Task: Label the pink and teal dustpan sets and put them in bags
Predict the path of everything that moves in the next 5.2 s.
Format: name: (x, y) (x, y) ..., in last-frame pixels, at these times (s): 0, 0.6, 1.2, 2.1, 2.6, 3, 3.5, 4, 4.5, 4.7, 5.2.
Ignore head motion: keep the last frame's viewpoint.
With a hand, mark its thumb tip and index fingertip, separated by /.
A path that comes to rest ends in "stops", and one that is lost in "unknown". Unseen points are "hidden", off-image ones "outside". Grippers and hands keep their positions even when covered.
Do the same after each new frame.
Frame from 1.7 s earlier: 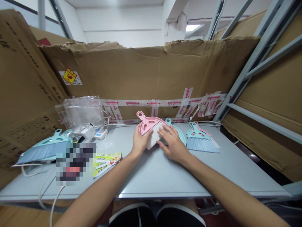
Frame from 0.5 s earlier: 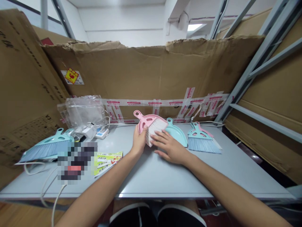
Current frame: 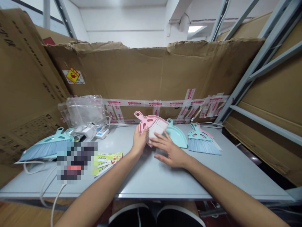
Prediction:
pink dustpan and brush set: (152, 127) (139, 136) (137, 139) (115, 137) (120, 137) stops
teal dustpan: (176, 134) (176, 134) (176, 134) (168, 136) (166, 136) (168, 136) (165, 147) (163, 147) (163, 148) (160, 148) (168, 161)
teal brush with blue bristles: (201, 141) (201, 141) (201, 141) (201, 141) (201, 141) (201, 141) (201, 141) (198, 141) (198, 149) (177, 156) (166, 161)
left hand: (148, 126)/(146, 123) (134, 128)/(134, 129) (132, 129)/(132, 129) (135, 135)/(134, 133) (156, 137)/(155, 136) (156, 138)/(157, 139) (156, 133)/(157, 137) (157, 134)/(158, 138) (158, 133)/(159, 137) (160, 133)/(163, 137) (170, 145)/(168, 149)
right hand: (155, 156)/(148, 144) (163, 140)/(160, 137) (162, 140)/(159, 138) (173, 133)/(172, 131) (169, 135)/(166, 133) (171, 134)/(169, 131) (168, 135)/(163, 134) (193, 127)/(199, 126) (186, 128)/(183, 123) (175, 134)/(171, 129) (167, 137)/(166, 131)

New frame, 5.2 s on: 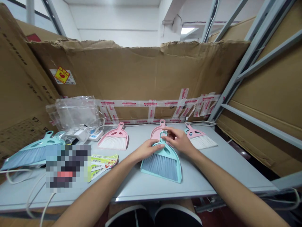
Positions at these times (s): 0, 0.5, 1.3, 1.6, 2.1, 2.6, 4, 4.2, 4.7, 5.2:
teal dustpan: (162, 162) (157, 151) (156, 150) (156, 150) (157, 150) (155, 150) (160, 165) (154, 144) (145, 138) (137, 137)
teal brush with blue bristles: (162, 161) (157, 151) (155, 149) (156, 149) (156, 150) (154, 149) (160, 163) (153, 142) (145, 138) (137, 136)
pink dustpan: (159, 132) (159, 132) (159, 132) (159, 132) (159, 132) (159, 132) (167, 135) (172, 134) (172, 137) (169, 137)
left hand: (166, 145)/(163, 149) (159, 136)/(158, 140) (157, 134)/(157, 138) (159, 136)/(159, 136) (160, 139)/(158, 135) (157, 135)/(157, 134) (158, 145)/(159, 147) (148, 130)/(149, 132) (137, 128)/(140, 129) (155, 147)/(157, 137)
right hand: (162, 137)/(161, 131) (159, 140)/(158, 133) (157, 140)/(154, 136) (157, 143)/(155, 137) (157, 144)/(155, 134) (157, 140)/(155, 134) (174, 131)/(172, 129) (177, 130)/(174, 127) (178, 129)/(177, 129) (176, 131)/(176, 131)

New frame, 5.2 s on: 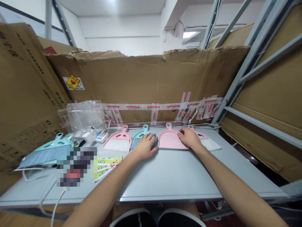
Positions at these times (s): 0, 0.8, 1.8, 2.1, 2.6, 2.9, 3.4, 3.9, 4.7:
pink dustpan: (171, 139) (169, 138) (165, 148) (164, 150) (167, 155) (168, 155) (169, 160) (166, 156) (166, 156)
pink brush with white bristles: (206, 141) (206, 141) (198, 143) (199, 141) (201, 139) (200, 147) (169, 158) (166, 154) (166, 154)
left hand: (158, 149)/(160, 139) (151, 149)/(155, 139) (158, 139)/(159, 137) (159, 141)/(160, 139) (163, 142)/(164, 143) (162, 139)/(163, 143) (166, 143)/(164, 150) (165, 141)/(161, 148) (165, 142)/(162, 149)
right hand: (179, 133)/(179, 134) (176, 133)/(176, 134) (189, 125)/(189, 126) (191, 128)/(195, 129) (196, 127)/(197, 125) (187, 129)/(184, 123) (165, 136)/(166, 135) (165, 135)/(166, 131) (162, 138)/(165, 141)

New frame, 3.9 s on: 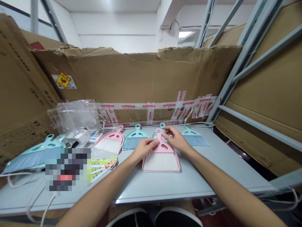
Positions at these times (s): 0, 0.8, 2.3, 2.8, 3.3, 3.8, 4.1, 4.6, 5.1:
pink dustpan: (161, 156) (160, 157) (176, 145) (170, 141) (162, 131) stops
pink brush with white bristles: (161, 154) (160, 155) (175, 144) (170, 139) (162, 130) stops
teal dustpan: (162, 129) (162, 129) (193, 130) (197, 121) (199, 145) (185, 147) (177, 141) (172, 136) (165, 157)
left hand: (160, 141)/(157, 148) (160, 142)/(157, 148) (165, 156)/(168, 150) (162, 147)/(160, 148) (159, 141)/(157, 141) (158, 146)/(157, 146) (153, 148)/(158, 148) (153, 137)/(156, 133) (160, 145)/(159, 143)
right hand: (161, 134)/(161, 131) (157, 138)/(161, 140) (199, 119)/(197, 119) (203, 114)/(203, 113) (190, 135)/(188, 134) (181, 136)/(179, 136) (176, 131)/(174, 131) (174, 126)/(171, 126) (189, 126)/(187, 125)

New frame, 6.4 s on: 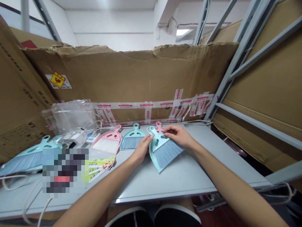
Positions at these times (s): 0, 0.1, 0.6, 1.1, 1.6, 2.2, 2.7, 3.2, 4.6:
teal dustpan: (163, 151) (163, 152) (160, 154) (159, 155) (159, 155) (160, 158) (194, 137) (188, 135) (187, 137)
teal brush with blue bristles: (162, 146) (162, 148) (159, 151) (158, 152) (158, 152) (159, 155) (193, 136) (187, 134) (187, 137)
left hand: (155, 136)/(156, 138) (156, 137)/(156, 139) (156, 138)/(155, 140) (155, 136)/(152, 141) (155, 136)/(151, 142) (157, 137)/(156, 142) (159, 140)/(160, 144) (157, 143)/(158, 144) (156, 147)/(157, 138)
right hand: (164, 135)/(163, 133) (162, 136)/(161, 135) (158, 137)/(158, 137) (156, 140)/(156, 139) (156, 141)/(156, 138) (158, 145)/(155, 139) (189, 127)/(188, 129) (186, 127)/(186, 128) (176, 131)/(181, 133)

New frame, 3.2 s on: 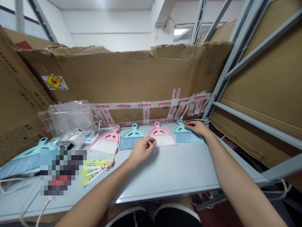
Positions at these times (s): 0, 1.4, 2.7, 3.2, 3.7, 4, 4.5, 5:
green and white label card: hidden hidden hidden hidden (98, 167) (95, 166) (111, 152) (159, 132)
left hand: (155, 143)/(156, 144) (155, 147)/(155, 138) (155, 146)/(155, 136) (150, 143)/(151, 135) (161, 155)/(164, 146) (162, 153)/(162, 143) (159, 157)/(161, 144) (157, 141)/(155, 130)
right hand: (184, 126)/(184, 127) (174, 131)/(179, 133) (167, 132)/(169, 134) (161, 133)/(159, 133) (127, 156)/(128, 148) (109, 164)/(108, 167) (119, 149)/(126, 146) (159, 132)/(161, 133)

